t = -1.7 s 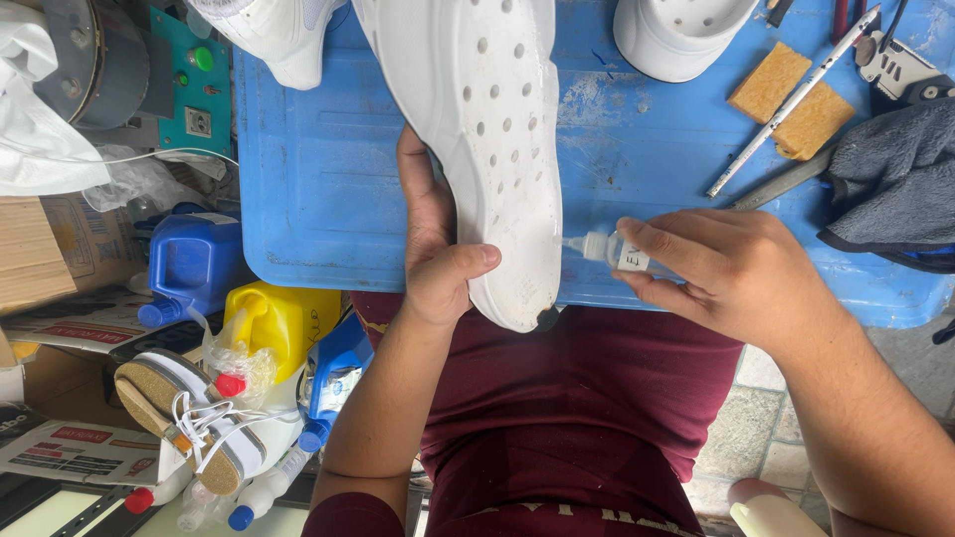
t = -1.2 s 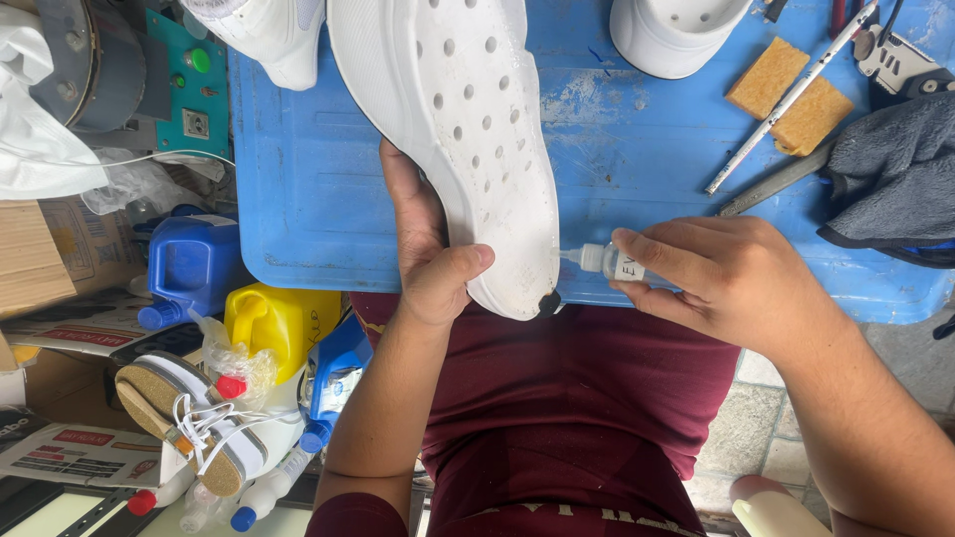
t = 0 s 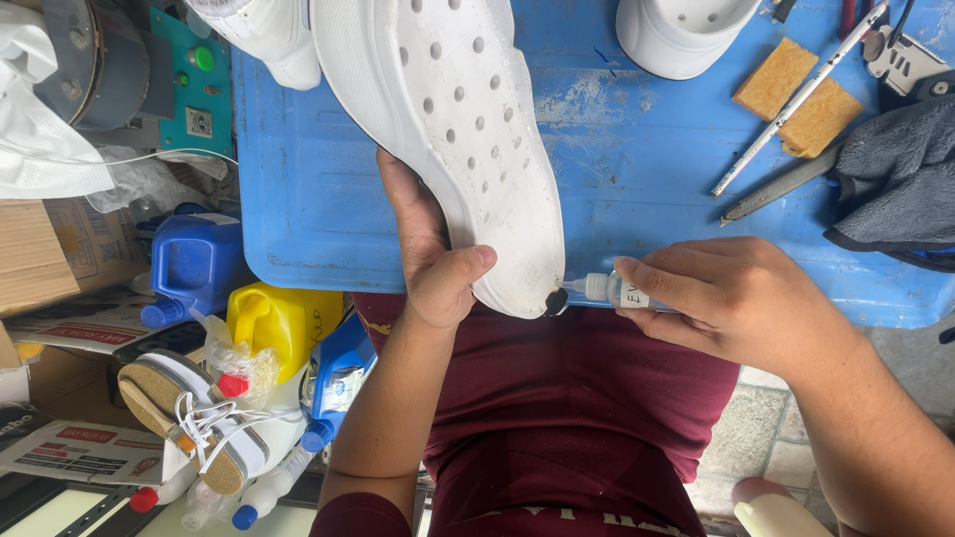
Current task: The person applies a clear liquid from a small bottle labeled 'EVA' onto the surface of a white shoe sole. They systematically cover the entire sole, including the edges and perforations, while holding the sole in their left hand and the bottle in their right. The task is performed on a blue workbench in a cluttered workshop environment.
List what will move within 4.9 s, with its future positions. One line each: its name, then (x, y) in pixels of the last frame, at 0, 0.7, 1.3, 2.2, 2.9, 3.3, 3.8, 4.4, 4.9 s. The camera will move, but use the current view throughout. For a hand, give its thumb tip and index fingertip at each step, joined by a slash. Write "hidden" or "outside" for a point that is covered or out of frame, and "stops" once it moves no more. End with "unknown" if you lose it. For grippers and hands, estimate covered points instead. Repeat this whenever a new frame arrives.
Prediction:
white shoe sole with black toe tip: (475, 134) (520, 168) (534, 244) (520, 278) (503, 278) (470, 254) (428, 226) (390, 205) (390, 213)
small clear bottle labeled EVA: (633, 291) (649, 204) (679, 159) (679, 170) (684, 167) (674, 149) (673, 157) (648, 156) (635, 149)
left hand: (479, 265)/(396, 117) (477, 242)/(470, 111) (498, 257)/(511, 178) (507, 262)/(509, 180) (465, 244)/(509, 198) (427, 200)/(471, 152) (457, 286)/(466, 202) (464, 305)/(412, 168) (461, 311)/(397, 158)
right hand: (631, 314)/(623, 269) (642, 228)/(650, 178) (671, 188)/(694, 128) (672, 198)/(690, 142) (678, 201)/(692, 141) (668, 188)/(676, 117) (665, 195)/(673, 129) (643, 197)/(646, 136) (623, 191)/(627, 122)

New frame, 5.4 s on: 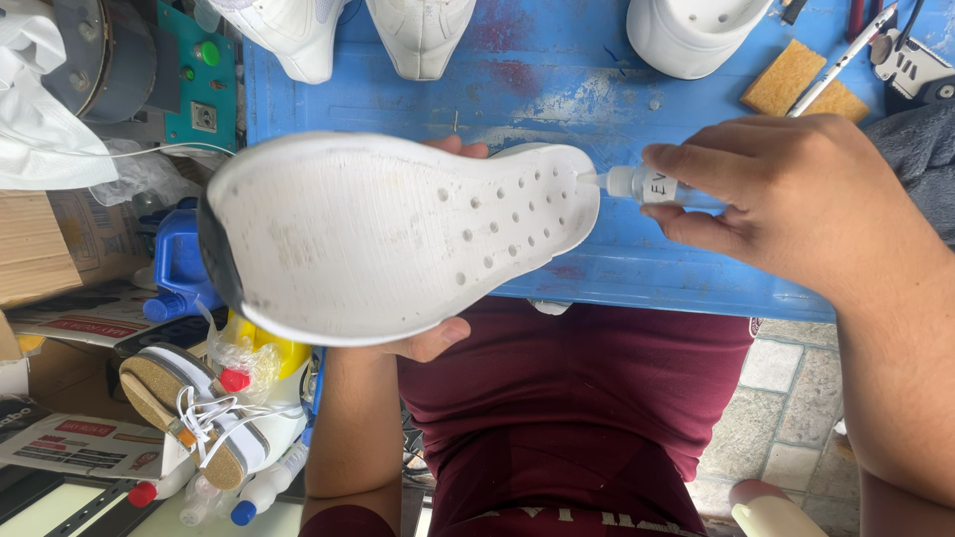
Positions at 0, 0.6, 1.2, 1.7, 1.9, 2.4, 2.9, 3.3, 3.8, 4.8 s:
white shoe sole with black toe tip: (403, 231) (477, 265) (456, 260) (551, 227) (577, 228) (535, 208) (536, 205) (537, 225) (538, 220) (535, 125)
small clear bottle labeled EVA: (660, 186) (652, 217) (757, 190) (731, 200) (723, 199) (724, 184) (720, 171) (709, 185) (712, 177) (690, 183)
left hand: (468, 335)/(411, 172) (505, 312)/(460, 215) (464, 344)/(390, 188) (461, 208)/(531, 187) (499, 140)/(557, 160) (443, 212)/(452, 149) (470, 212)/(465, 146) (460, 224)/(467, 172) (503, 387)/(421, 251) (553, 294)/(428, 193)
right hand: (657, 224)/(658, 163) (638, 244)/(650, 191) (734, 217)/(771, 169) (708, 226)/(741, 177) (696, 227)/(729, 180) (699, 207)/(735, 156) (708, 193)/(773, 157) (687, 194)/(744, 149) (693, 197)/(742, 157) (664, 202)/(720, 155)

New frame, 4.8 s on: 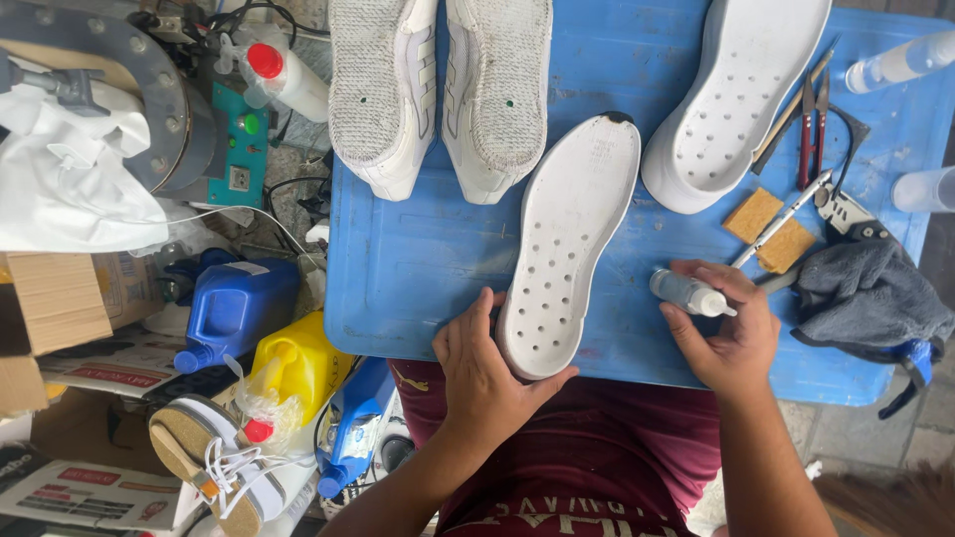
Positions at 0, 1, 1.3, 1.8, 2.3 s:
white shoe sole with black toe tip: (567, 242) (596, 223) (595, 221) (610, 151) (636, 62)
small clear bottle labeled EVA: (685, 291) (699, 293) (700, 292) (705, 294) (710, 292)
left hand: (576, 372)/(483, 294) (572, 271)/(543, 223) (600, 351)/(533, 242) (616, 289)/(563, 208) (632, 198)/(581, 106)
right hand: (664, 302)/(708, 275) (669, 300)/(714, 268) (672, 300)/(716, 270) (677, 304)/(725, 271) (681, 303)/(727, 268)

